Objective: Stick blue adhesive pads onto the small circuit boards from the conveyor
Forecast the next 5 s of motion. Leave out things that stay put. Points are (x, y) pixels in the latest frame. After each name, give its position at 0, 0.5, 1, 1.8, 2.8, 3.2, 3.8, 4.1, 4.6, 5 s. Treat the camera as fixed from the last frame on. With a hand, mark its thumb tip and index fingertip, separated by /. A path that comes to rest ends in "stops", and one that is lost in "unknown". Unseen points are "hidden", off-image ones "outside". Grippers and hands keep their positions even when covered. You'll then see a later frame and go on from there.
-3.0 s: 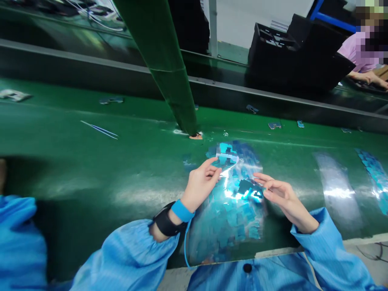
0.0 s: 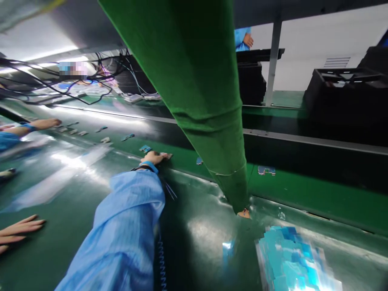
small circuit board: hidden (195, 205) hidden hidden outside outside outside outside outside outside

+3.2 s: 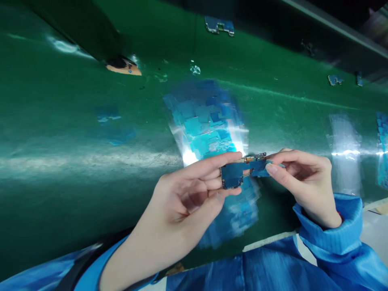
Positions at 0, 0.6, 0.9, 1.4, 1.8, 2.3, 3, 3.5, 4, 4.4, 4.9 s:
blue adhesive pad: (242, 172) (243, 171) (242, 170) (241, 169) (240, 169) (240, 168) (239, 167) (240, 168) (237, 163) (236, 165) (232, 173)
small circuit board: (242, 171) (243, 169) (242, 168) (242, 167) (240, 168) (240, 168) (239, 167) (240, 168) (237, 163) (236, 166) (232, 173)
left hand: (240, 190)/(244, 157) (242, 185)/(245, 155) (243, 183)/(242, 155) (244, 180)/(240, 153) (232, 180)/(235, 156) (233, 179)/(234, 156) (231, 178)/(231, 155) (235, 178)/(232, 157) (225, 174)/(231, 152) (232, 176)/(231, 158) (233, 176)/(234, 167)
right hand: (266, 169)/(269, 167) (266, 169)/(268, 168) (266, 168)/(268, 166) (264, 169)/(268, 166) (262, 170)/(266, 166) (263, 169)/(266, 163) (268, 161)/(267, 158) (263, 167)/(260, 165) (262, 169)/(259, 160) (259, 173)/(257, 158) (256, 182)/(254, 167)

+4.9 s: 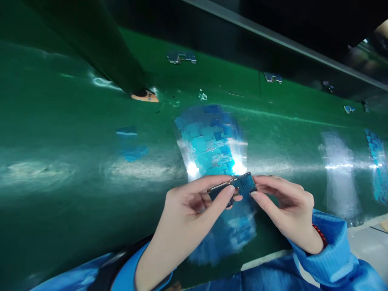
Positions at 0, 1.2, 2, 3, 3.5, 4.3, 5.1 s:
blue adhesive pad: (232, 188) (239, 193) (244, 193) (241, 205) (249, 193) (248, 179) (244, 182)
small circuit board: (232, 188) (240, 193) (244, 190) (238, 184) (236, 184) (242, 180) (244, 183)
left hand: (233, 190)/(234, 182) (237, 186)/(252, 190) (243, 189)/(252, 188) (236, 180)/(247, 184) (229, 179)/(236, 174) (239, 188)/(243, 169) (238, 202)/(246, 172)
right hand: (253, 196)/(251, 182) (257, 186)/(251, 176) (260, 193)/(260, 192) (260, 231)/(260, 236) (271, 188)/(272, 184) (265, 179)/(268, 177) (263, 180)/(265, 179)

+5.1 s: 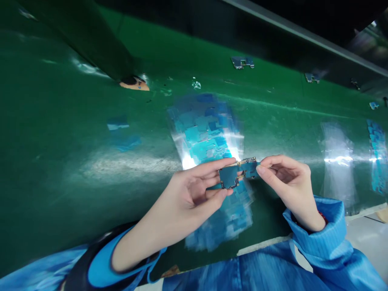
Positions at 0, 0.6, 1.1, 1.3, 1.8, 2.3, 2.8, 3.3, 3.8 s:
blue adhesive pad: (238, 172) (235, 171) (236, 172) (236, 172) (236, 171) (235, 169) (235, 168) (241, 168) (244, 167)
small circuit board: (238, 172) (233, 170) (234, 171) (234, 172) (235, 170) (235, 168) (235, 167) (242, 166) (244, 167)
left hand: (232, 191)/(240, 162) (231, 191)/(240, 161) (234, 192)/(241, 162) (234, 191)/(239, 162) (236, 189)/(238, 162) (237, 186)/(239, 163) (235, 182)/(233, 162) (236, 183)/(232, 163) (232, 186)/(233, 165)

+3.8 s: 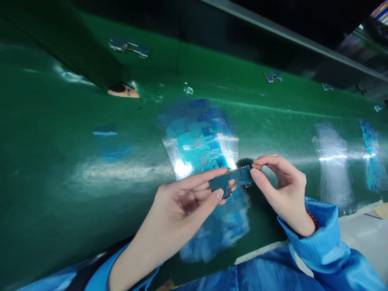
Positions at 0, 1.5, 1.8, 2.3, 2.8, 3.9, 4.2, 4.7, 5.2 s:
blue adhesive pad: (231, 180) hidden hidden (266, 70) (287, 39) stops
small circuit board: (231, 180) hidden hidden (266, 70) (287, 39) stops
blue adhesive pad: hidden hidden hidden hidden hidden (202, 150) (202, 157) (195, 151) (191, 137)
left hand: (227, 194)/(227, 170) (227, 192)/(226, 168) (227, 187)/(221, 164) (209, 176)/(215, 161) (160, 156)/(175, 154) (208, 170)/(206, 149) (190, 152)/(202, 158) (192, 158)/(199, 160) (186, 149)/(199, 151)
right hand: (251, 174)/(254, 166) (251, 168)/(247, 170) (246, 172)/(242, 181) (270, 83)/(267, 94) (223, 164)/(216, 130) (211, 152)/(201, 144) (209, 156)/(205, 151) (205, 158)/(201, 156) (209, 170)/(204, 172)

